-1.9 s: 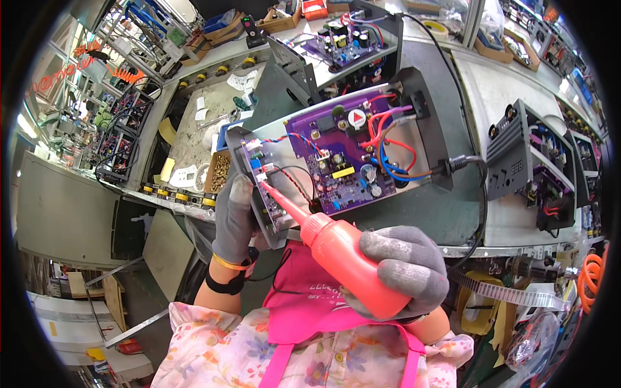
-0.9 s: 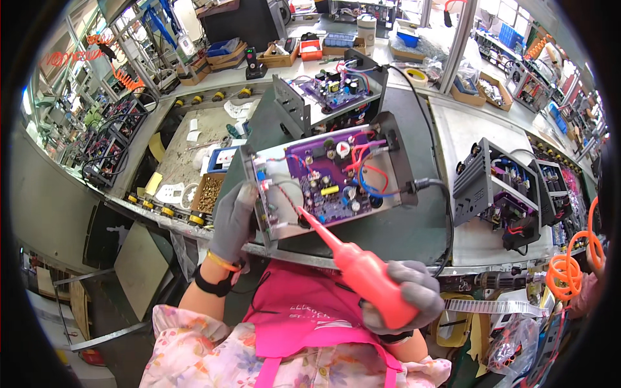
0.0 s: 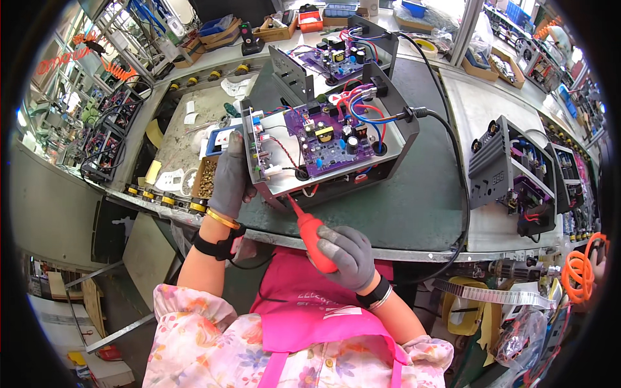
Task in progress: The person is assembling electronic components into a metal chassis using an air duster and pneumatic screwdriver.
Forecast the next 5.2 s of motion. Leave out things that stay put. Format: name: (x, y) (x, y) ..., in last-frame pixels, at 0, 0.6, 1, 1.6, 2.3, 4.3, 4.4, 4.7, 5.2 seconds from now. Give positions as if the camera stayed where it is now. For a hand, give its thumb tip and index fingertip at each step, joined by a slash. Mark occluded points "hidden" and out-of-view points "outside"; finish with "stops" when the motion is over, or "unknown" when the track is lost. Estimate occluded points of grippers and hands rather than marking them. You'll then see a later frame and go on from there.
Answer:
red glue squeeze bottle: (314, 239) (460, 295) (474, 382) (483, 371) stops
gray welder chassis with purple circuit board: (328, 144) (305, 148) (326, 141) (326, 141) (330, 141) (402, 104) (401, 104) stops
gray welder chassis with purple circuit board: (332, 60) (332, 60) (332, 60) (332, 60) (332, 60) (287, 105) (287, 106) (278, 106) (266, 102)
left hand: (233, 133)/(259, 150) (210, 137)/(241, 127) (245, 126)/(253, 116) (238, 95)/(249, 102) (268, 74)/(278, 72) (275, 173)/(247, 137) (277, 173)/(247, 137) (265, 167)/(229, 135) (298, 167)/(308, 158)
right hand: (319, 256)/(320, 242) (468, 309)/(496, 289) (494, 375)/(496, 378) (482, 307)/(495, 304) (281, 218)/(289, 197) (442, 143)/(461, 123) (441, 143)/(459, 123) (430, 145)/(446, 123) (423, 150)/(432, 124)

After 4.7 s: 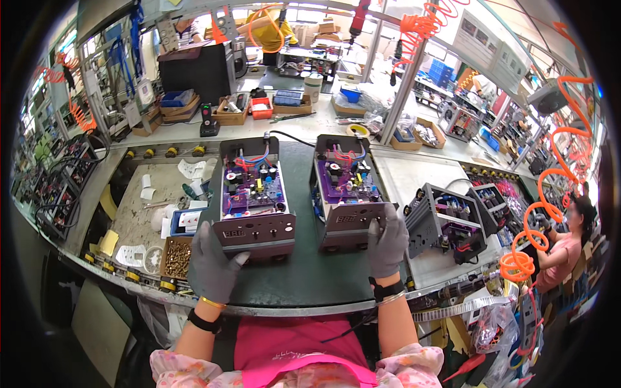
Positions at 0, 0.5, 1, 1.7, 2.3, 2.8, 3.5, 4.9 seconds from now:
white and red control panel sticker: hidden hidden hidden hidden (490, 323) (352, 275) (321, 284) (354, 273)
left hand: (243, 251)/(210, 222) (277, 251)/(286, 243) (272, 230)/(276, 228) (239, 236)/(247, 232) (243, 235)/(249, 228) (344, 304)/(333, 284) (302, 293)/(311, 291) (261, 285)/(268, 287)
right hand: (375, 221)/(386, 203) (370, 225)/(376, 205) (461, 299)/(468, 293) (471, 315)/(476, 304) (487, 318)/(493, 314) (338, 310)/(342, 288) (320, 315)/(329, 288) (391, 270)/(383, 266)

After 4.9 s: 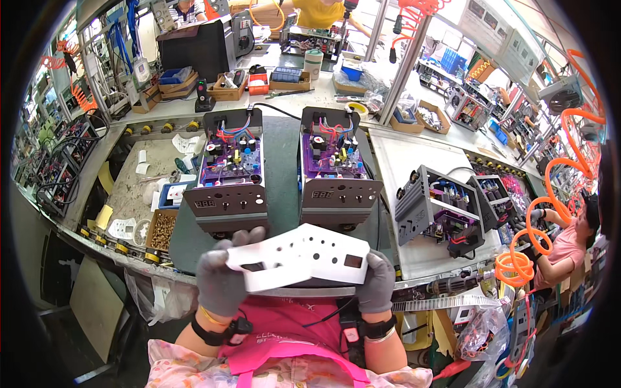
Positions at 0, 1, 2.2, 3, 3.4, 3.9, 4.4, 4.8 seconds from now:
white and red control panel sticker: (332, 254) (342, 215) (342, 199) (340, 199) (340, 198) (340, 193) stops
white sticker backing paper with holes: (270, 262) (282, 262) (287, 247) (283, 249) (281, 248) (228, 231) (260, 293) (264, 305)
left hand: (222, 257)/(229, 259) (309, 213)/(298, 219) (308, 199)/(297, 205) (305, 197)/(302, 197) (304, 195)/(300, 198) (307, 198)/(286, 193) (277, 257)/(279, 228) (288, 276)/(298, 266)
right hand: (372, 255)/(364, 250) (375, 221)/(370, 222) (372, 202)/(370, 207) (371, 200)/(370, 205) (368, 198)/(367, 204) (367, 195)/(372, 202) (402, 242)/(409, 246) (455, 317)/(466, 311)

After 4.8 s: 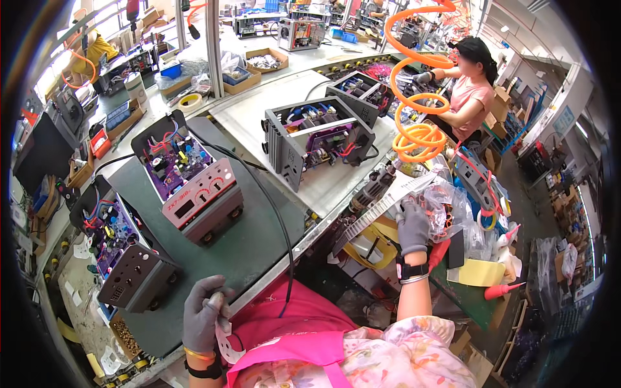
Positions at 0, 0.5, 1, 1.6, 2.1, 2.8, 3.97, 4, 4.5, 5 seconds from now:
white and red control panel sticker: hidden (403, 210) (207, 292) (206, 293) (211, 302) (198, 302) (201, 302) (202, 298) (193, 270) (172, 294)
white sticker backing paper with holes: (225, 335) (229, 352) (232, 353) (235, 359) (221, 367) (234, 365) (225, 352) (225, 352) (200, 376) (181, 364)
white sticker backing paper with holes: hidden hidden hidden hidden hidden hidden (207, 322) (205, 321) (200, 352) (176, 337)
left hand: (219, 297)/(220, 282) (235, 307)/(240, 297) (191, 303)/(215, 301) (201, 308)/(217, 302) (185, 315)/(205, 316) (199, 312)/(219, 312) (194, 323)/(201, 318) (190, 326)/(197, 322) (165, 330)/(167, 318) (151, 329)/(153, 324)
right hand: (399, 213)/(405, 202) (410, 216)/(403, 208) (231, 318)/(213, 297) (238, 320)/(211, 299) (237, 311)/(205, 302) (231, 314)/(196, 299) (213, 303)/(204, 292) (213, 295)/(206, 289) (212, 281)/(202, 273) (185, 278)/(182, 272)

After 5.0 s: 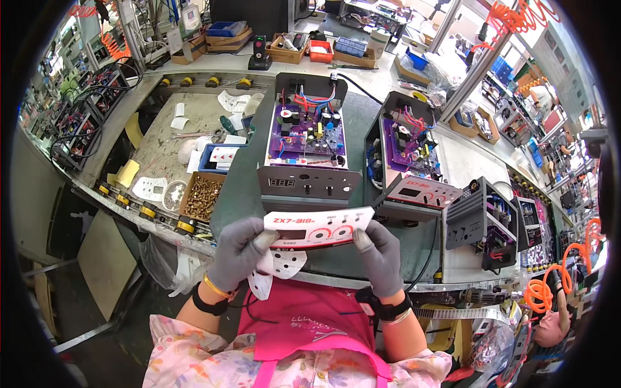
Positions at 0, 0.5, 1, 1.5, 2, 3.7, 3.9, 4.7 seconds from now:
white and red control panel sticker: (318, 228) (310, 191) (309, 188) (313, 190) (306, 188) (307, 181) stops
white sticker backing paper with holes: (259, 283) (252, 248) (251, 246) (253, 247) (248, 241) hidden hidden hidden
white sticker backing paper with holes: (286, 262) (274, 224) (273, 222) (273, 222) (267, 220) hidden hidden hidden
left hand: (271, 234)/(274, 231) (266, 194)/(270, 192) (265, 192)/(269, 191) (270, 192)/(272, 194) (264, 187)/(256, 197) (360, 213)/(359, 202) (237, 231)/(238, 221) (185, 247)/(191, 242)
right hand: (356, 234)/(351, 225) (351, 200)/(347, 202) (349, 199)/(346, 200) (353, 197)/(349, 202) (347, 192)/(344, 196) (496, 357)/(496, 356) unknown

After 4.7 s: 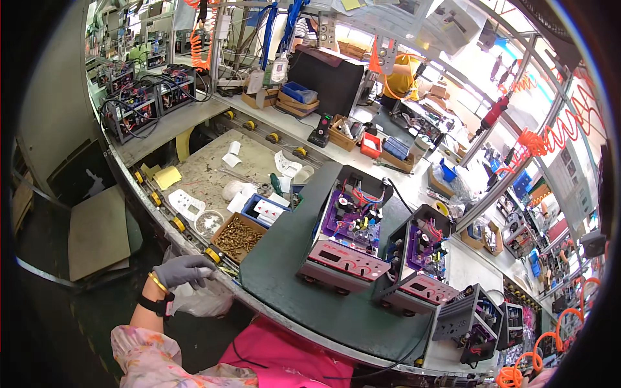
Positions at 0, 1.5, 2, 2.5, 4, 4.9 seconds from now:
black and orange control knob: hidden hidden (378, 339) (383, 348) (437, 303) (441, 302)
handful of black and orange knobs: hidden (327, 339) (336, 349) (354, 340) (344, 352) (369, 337)
left hand: (211, 271)/(216, 269) (322, 321)/(331, 335) (351, 334)/(358, 340) (371, 339)/(369, 344) (360, 338)/(363, 342) (371, 343)/(381, 328)
right hand: (461, 282)/(464, 275) (316, 350)/(320, 336) (363, 341)/(381, 326) (366, 349)/(381, 330) (429, 303)/(438, 298) (377, 344)/(380, 322)

